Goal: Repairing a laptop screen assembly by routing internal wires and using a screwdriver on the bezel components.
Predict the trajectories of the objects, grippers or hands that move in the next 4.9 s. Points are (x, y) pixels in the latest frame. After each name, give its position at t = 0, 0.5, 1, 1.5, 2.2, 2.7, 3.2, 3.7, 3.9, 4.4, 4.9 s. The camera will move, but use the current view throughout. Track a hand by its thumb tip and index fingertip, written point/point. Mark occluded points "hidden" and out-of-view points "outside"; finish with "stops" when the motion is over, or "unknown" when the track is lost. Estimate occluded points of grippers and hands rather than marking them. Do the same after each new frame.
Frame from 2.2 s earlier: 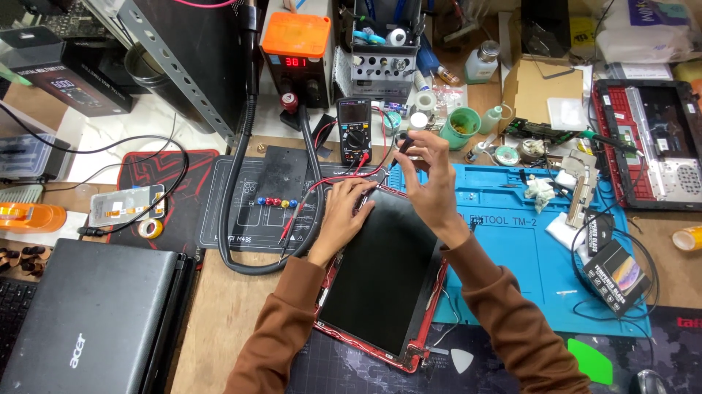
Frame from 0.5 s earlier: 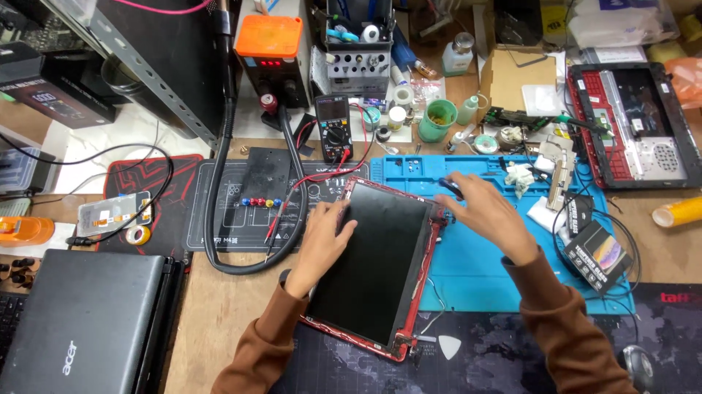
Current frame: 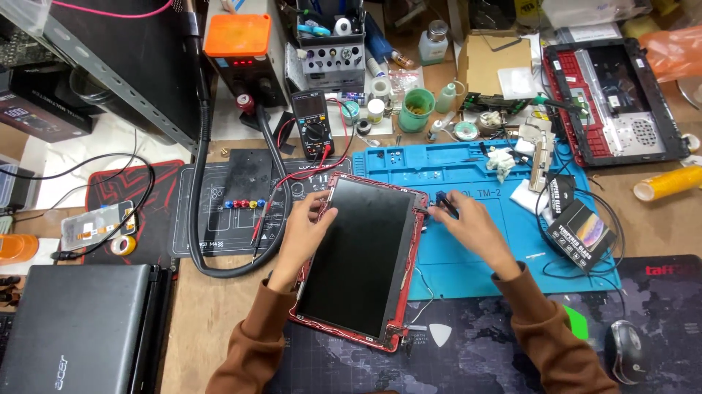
laptop screen assembly with red frame: (359, 260) (359, 246) (370, 238) (361, 220) (382, 235) (380, 235) stops
dark blue precision screwdriver: (451, 208) (462, 199) (497, 198) (492, 227) (488, 194) (484, 196) (501, 166) (512, 174) (512, 171) (505, 166) (496, 168)
left hand: (337, 213)/(329, 192) (321, 189)/(321, 181) (307, 199)/(317, 194) (286, 223)/(275, 214) (336, 271)/(340, 282) (344, 275)/(344, 291) (417, 226)/(417, 226) (453, 204)/(456, 200) stops
right hand: (431, 211)/(439, 213) (434, 187)/(442, 188) (462, 191)/(459, 185) (457, 224)/(464, 216) (457, 200)/(460, 193) (452, 201)/(466, 204) (495, 168)/(497, 142) (515, 169)/(547, 152) (512, 169)/(542, 152) (500, 165)/(528, 146) (490, 157)/(513, 146)

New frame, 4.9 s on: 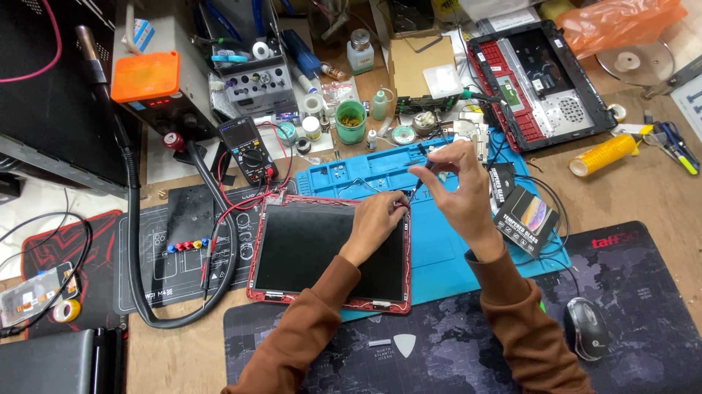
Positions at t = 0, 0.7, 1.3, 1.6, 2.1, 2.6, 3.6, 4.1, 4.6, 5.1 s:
dark blue precision screwdriver: (423, 177) (424, 177) (421, 178) (425, 174) (421, 178) (424, 180) (418, 180) (430, 170) (411, 169) (410, 162)
left hand: (406, 210)/(408, 208) (406, 210)/(408, 207) (407, 210)/(407, 207) (407, 210)/(408, 206) (407, 210)/(408, 207) (407, 210)/(407, 207) (407, 212)/(407, 207) (405, 213)/(402, 207) (355, 206)/(356, 202) (316, 181)/(318, 187)
right hand: (417, 168)/(435, 154) (421, 168)/(434, 161) (421, 164)/(437, 154) (430, 163)/(442, 155) (411, 174)/(428, 162) (424, 170)/(441, 159) (421, 172)/(430, 155) (444, 160)/(458, 140) (433, 154)/(456, 134) (430, 147)/(451, 129)

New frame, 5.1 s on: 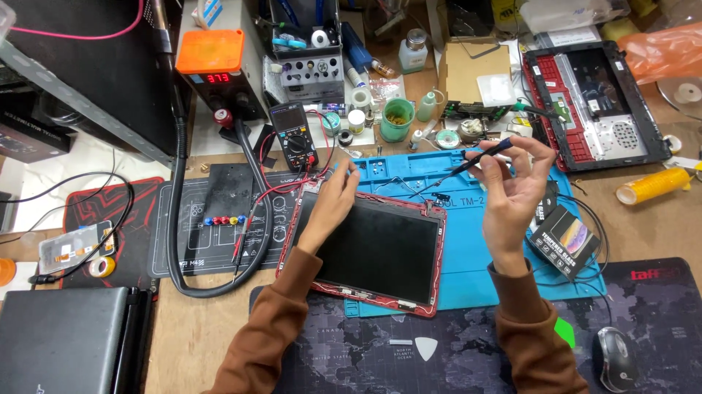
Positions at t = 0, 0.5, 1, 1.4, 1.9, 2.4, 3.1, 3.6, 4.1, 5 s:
laptop screen assembly with red frame: (364, 252) (364, 252) (364, 252) (364, 252) (364, 252) (364, 252) (352, 250) stops
dark blue precision screwdriver: (465, 166) (494, 158) (503, 157) (500, 158) (470, 166) (433, 180) (324, 217) (298, 177) (287, 174) (281, 171)
left hand: (357, 174)/(358, 180) (377, 170)/(376, 168) (371, 168)/(378, 166) (372, 175)/(376, 176) (373, 184)/(379, 184) (355, 232)/(365, 233) (260, 249)/(275, 241) (281, 210)/(288, 205) (284, 193)/(295, 188) (288, 198)/(296, 189)
right hand: (488, 154)/(514, 138) (519, 146)/(550, 131) (529, 146)/(562, 130) (525, 146)/(557, 130) (493, 155)/(517, 137) (448, 170)/(465, 151) (332, 210)/(346, 187) (308, 166)/(317, 146) (293, 166)/(297, 145) (284, 161)/(283, 142)

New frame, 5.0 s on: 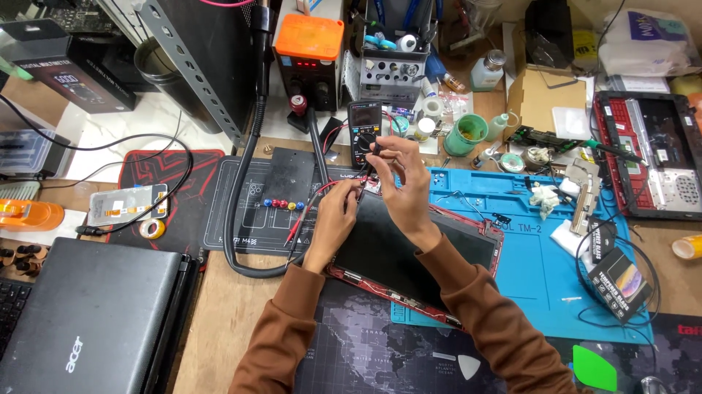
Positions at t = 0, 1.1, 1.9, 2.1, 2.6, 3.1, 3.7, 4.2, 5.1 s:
dark blue precision screwdriver: (371, 165) (366, 165) (360, 164) (359, 161) (363, 165) (364, 166) (365, 171) (370, 174) (448, 162)
left hand: (353, 193)/(364, 185) (361, 195)/(368, 192) (363, 192)/(366, 194) (361, 190)/(363, 192) (363, 192)/(365, 193) (364, 192)/(369, 191) (348, 198)/(367, 189) (342, 205)/(366, 190) (362, 195)/(365, 180)
right hand: (374, 156)/(381, 137) (354, 159)/(367, 146) (356, 154)/(361, 141) (348, 158)/(358, 142) (350, 164)/(365, 149) (359, 163)/(369, 150) (361, 169)/(375, 154) (373, 168)/(381, 150) (468, 156)/(501, 144)

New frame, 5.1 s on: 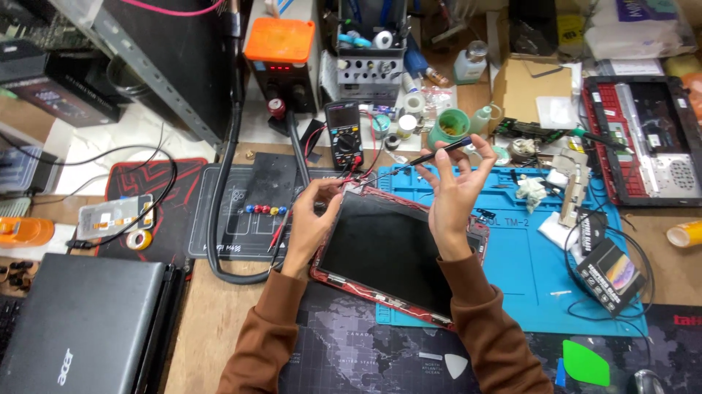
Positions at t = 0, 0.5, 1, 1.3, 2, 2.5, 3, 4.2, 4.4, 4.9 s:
dark blue precision screwdriver: (423, 159) (448, 152) (512, 138) (525, 135) (518, 135) (507, 144) (551, 201) (549, 224) (548, 225) (561, 228)
left hand: (340, 196)/(342, 180) (384, 178)/(384, 176) (426, 171)/(425, 170) (414, 174)/(422, 168) (404, 196)/(411, 190) (405, 210)/(403, 206) (421, 214)/(418, 203) (474, 245)/(479, 227) (475, 234)/(481, 223) (483, 210)/(476, 210)
right hand: (442, 151)/(476, 137) (473, 142)/(507, 130) (539, 132)/(582, 122) (550, 129)/(593, 117) (539, 128)/(583, 115) (528, 129)/(581, 111) (555, 194)/(600, 178) (549, 224)/(582, 209) (547, 223)/(579, 208) (568, 225)/(609, 211)

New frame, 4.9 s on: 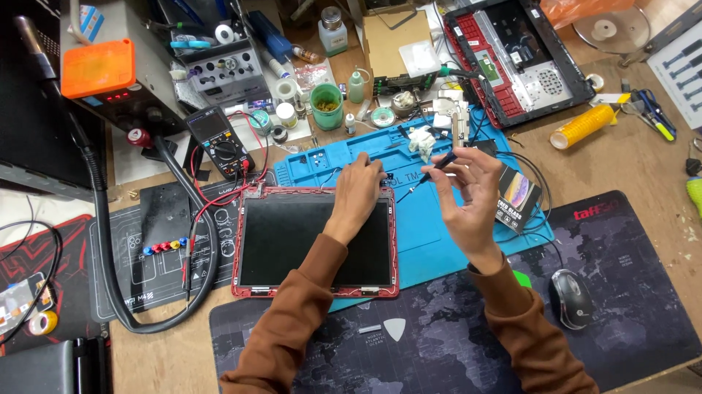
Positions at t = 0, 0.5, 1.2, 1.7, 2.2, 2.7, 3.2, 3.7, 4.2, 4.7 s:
dark blue precision screwdriver: (428, 175) (418, 173) (404, 180) (396, 182) (397, 175) (396, 180) (391, 181) (394, 172) (400, 167) (410, 157)
left hand: (385, 174)/(379, 177) (380, 188)/(389, 184) (388, 206)/(387, 204) (382, 207)/(387, 203) (362, 203)/(377, 190) (367, 203)/(380, 195) (371, 203)/(382, 196) (375, 203)/(382, 197) (383, 199)/(381, 197) (339, 176)/(343, 177)
right hand: (434, 170)/(458, 147) (422, 172)/(441, 148) (403, 166)/(423, 157) (399, 171)/(415, 161) (401, 165)/(406, 154) (400, 171)/(410, 159) (394, 176)/(405, 157) (399, 168)/(403, 142) (407, 164)/(422, 134) (426, 155)/(452, 130)

